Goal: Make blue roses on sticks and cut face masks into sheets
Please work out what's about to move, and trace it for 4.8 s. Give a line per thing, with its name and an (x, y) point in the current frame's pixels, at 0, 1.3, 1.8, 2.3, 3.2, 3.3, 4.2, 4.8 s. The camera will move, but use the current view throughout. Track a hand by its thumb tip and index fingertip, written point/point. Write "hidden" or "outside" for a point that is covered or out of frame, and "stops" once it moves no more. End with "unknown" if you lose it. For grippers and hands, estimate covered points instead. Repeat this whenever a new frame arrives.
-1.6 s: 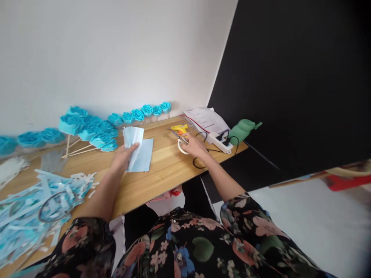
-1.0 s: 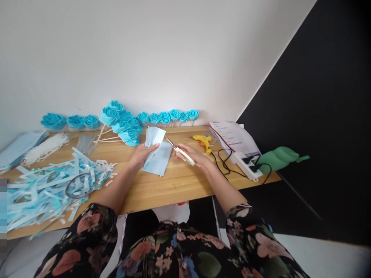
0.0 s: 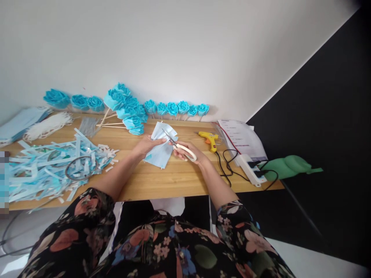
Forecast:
white-handled scissors: (179, 147) (180, 148) (180, 147) (183, 143) (193, 144) stops
light blue mask sheet: (162, 136) (163, 137) (163, 136) (150, 127) (163, 141) (162, 145) (169, 155) (167, 154)
left hand: (168, 141)/(166, 141) (168, 142)/(166, 141) (168, 142)/(166, 142) (157, 129)/(153, 134) (151, 125)/(142, 115) (153, 126)/(151, 118) (167, 140)/(165, 142) (164, 136)/(162, 137)
right hand: (175, 149)/(168, 145) (176, 150)/(169, 147) (176, 151)/(168, 148) (182, 147)/(181, 140) (168, 136)/(169, 140) (168, 138)/(168, 143) (168, 141)/(169, 147) (168, 142)/(169, 147)

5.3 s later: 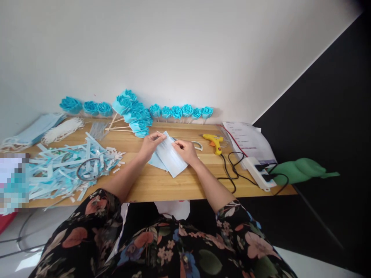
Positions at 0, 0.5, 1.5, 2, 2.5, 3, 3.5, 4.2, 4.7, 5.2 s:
white-handled scissors: (197, 145) (197, 145) (197, 145) (197, 145) (197, 145) (197, 145) (204, 155) (226, 182) stops
light blue mask sheet: (171, 154) (170, 155) (168, 153) (169, 151) (153, 153) (145, 155) (154, 163) (150, 162) (152, 169) (152, 169)
light blue mask sheet: (157, 161) (157, 161) (157, 161) (157, 161) (157, 161) (157, 161) (157, 161) (179, 153) (185, 151) (190, 151)
left hand: (167, 137)/(163, 139) (164, 134)/(163, 138) (102, 123)/(98, 123) (112, 114)/(113, 113) (151, 145)/(150, 135) (142, 142)/(139, 131) (173, 164)/(175, 161) (158, 160)/(158, 144) (184, 144)/(183, 135) (190, 150)/(185, 150)
right hand: (173, 144)/(174, 149) (173, 144)/(174, 150) (173, 144)/(173, 148) (173, 143)/(172, 147) (181, 135)/(176, 139) (176, 152)/(174, 143) (200, 151)/(198, 147) (185, 144)/(187, 147) (191, 140)/(191, 143) (195, 141)/(196, 149)

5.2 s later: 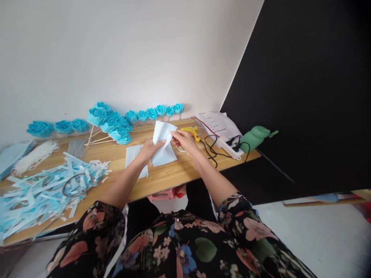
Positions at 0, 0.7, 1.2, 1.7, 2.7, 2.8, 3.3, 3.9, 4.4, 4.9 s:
light blue mask sheet: (162, 137) (145, 137) (144, 135) (150, 138) (151, 138) (151, 138) (140, 135) (148, 142) (151, 150) (151, 152)
left hand: (168, 141)/(165, 143) (155, 141)/(152, 143) (156, 143)/(154, 145) (160, 147)/(157, 148) (160, 149)/(158, 149) (159, 147)/(157, 149) (152, 140)/(151, 139) (144, 134)/(139, 129) (152, 139)/(153, 138) (155, 141)/(153, 144)
right hand: (170, 132)/(173, 139) (181, 144)/(181, 139) (178, 149)/(172, 143) (172, 154)/(165, 148) (173, 155)/(166, 150) (173, 156)/(166, 149) (181, 146)/(182, 143) (155, 138)/(157, 143) (156, 143)/(156, 143) (156, 143)/(157, 145)

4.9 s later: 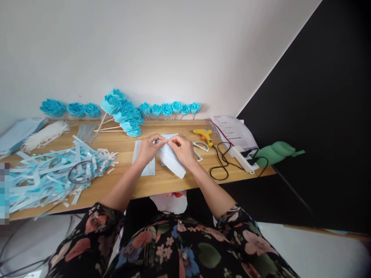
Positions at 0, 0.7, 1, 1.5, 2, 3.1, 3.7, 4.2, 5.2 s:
light blue mask sheet: (172, 158) (171, 159) (171, 160) (173, 160) (173, 160) (171, 166) (173, 170) (172, 166) (144, 160)
left hand: (167, 140)/(165, 143) (168, 141)/(165, 143) (168, 141)/(165, 143) (169, 142)/(166, 144) (171, 144)/(167, 146) (114, 118)/(117, 122) (83, 125)/(82, 122) (72, 113)/(73, 110) (135, 141)/(129, 123)
right hand: (169, 142)/(169, 144) (170, 144)/(171, 147) (169, 144)/(171, 147) (172, 147)/(173, 151) (172, 146)/(173, 150) (175, 157)/(176, 159) (176, 159)/(177, 163) (179, 156)/(177, 160) (196, 146)/(189, 145)

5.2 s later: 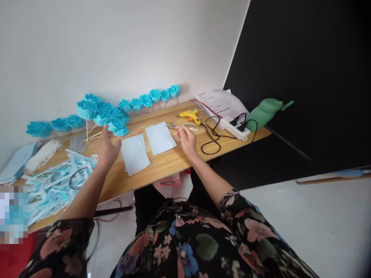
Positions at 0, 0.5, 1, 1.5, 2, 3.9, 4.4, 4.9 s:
white-handled scissors: (185, 127) (181, 127) (188, 128) (188, 128) (188, 128) hidden (174, 142) (173, 141)
light blue mask sheet: (161, 138) (161, 138) (160, 139) (162, 134) (158, 128) (147, 130) (150, 132) (153, 133)
left hand: (123, 139)/(112, 124) (160, 144)/(162, 141) (158, 143)/(161, 142) (152, 135)/(150, 126) (159, 140)/(157, 133) (154, 135)/(152, 139) (156, 138)/(155, 142) (158, 141)/(157, 143)
right hand: (180, 128)/(175, 129) (179, 132)/(177, 129) (163, 132)/(169, 133) (167, 128)/(168, 123) (165, 124)/(169, 126) unknown

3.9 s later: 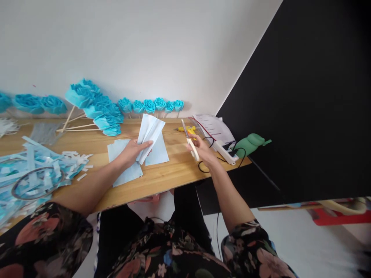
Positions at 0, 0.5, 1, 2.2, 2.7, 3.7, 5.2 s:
white-handled scissors: hidden (179, 154) (179, 154) (179, 145) (182, 143) stops
light blue mask sheet: (150, 135) (152, 139) (155, 141) (143, 132) (147, 134) (152, 152) (152, 155)
left hand: (155, 142)/(150, 146) (157, 147)/(153, 150) (159, 150)/(155, 152) (150, 138)/(148, 140) (147, 133)/(140, 125) (152, 139)/(150, 142) (151, 139)/(148, 143)

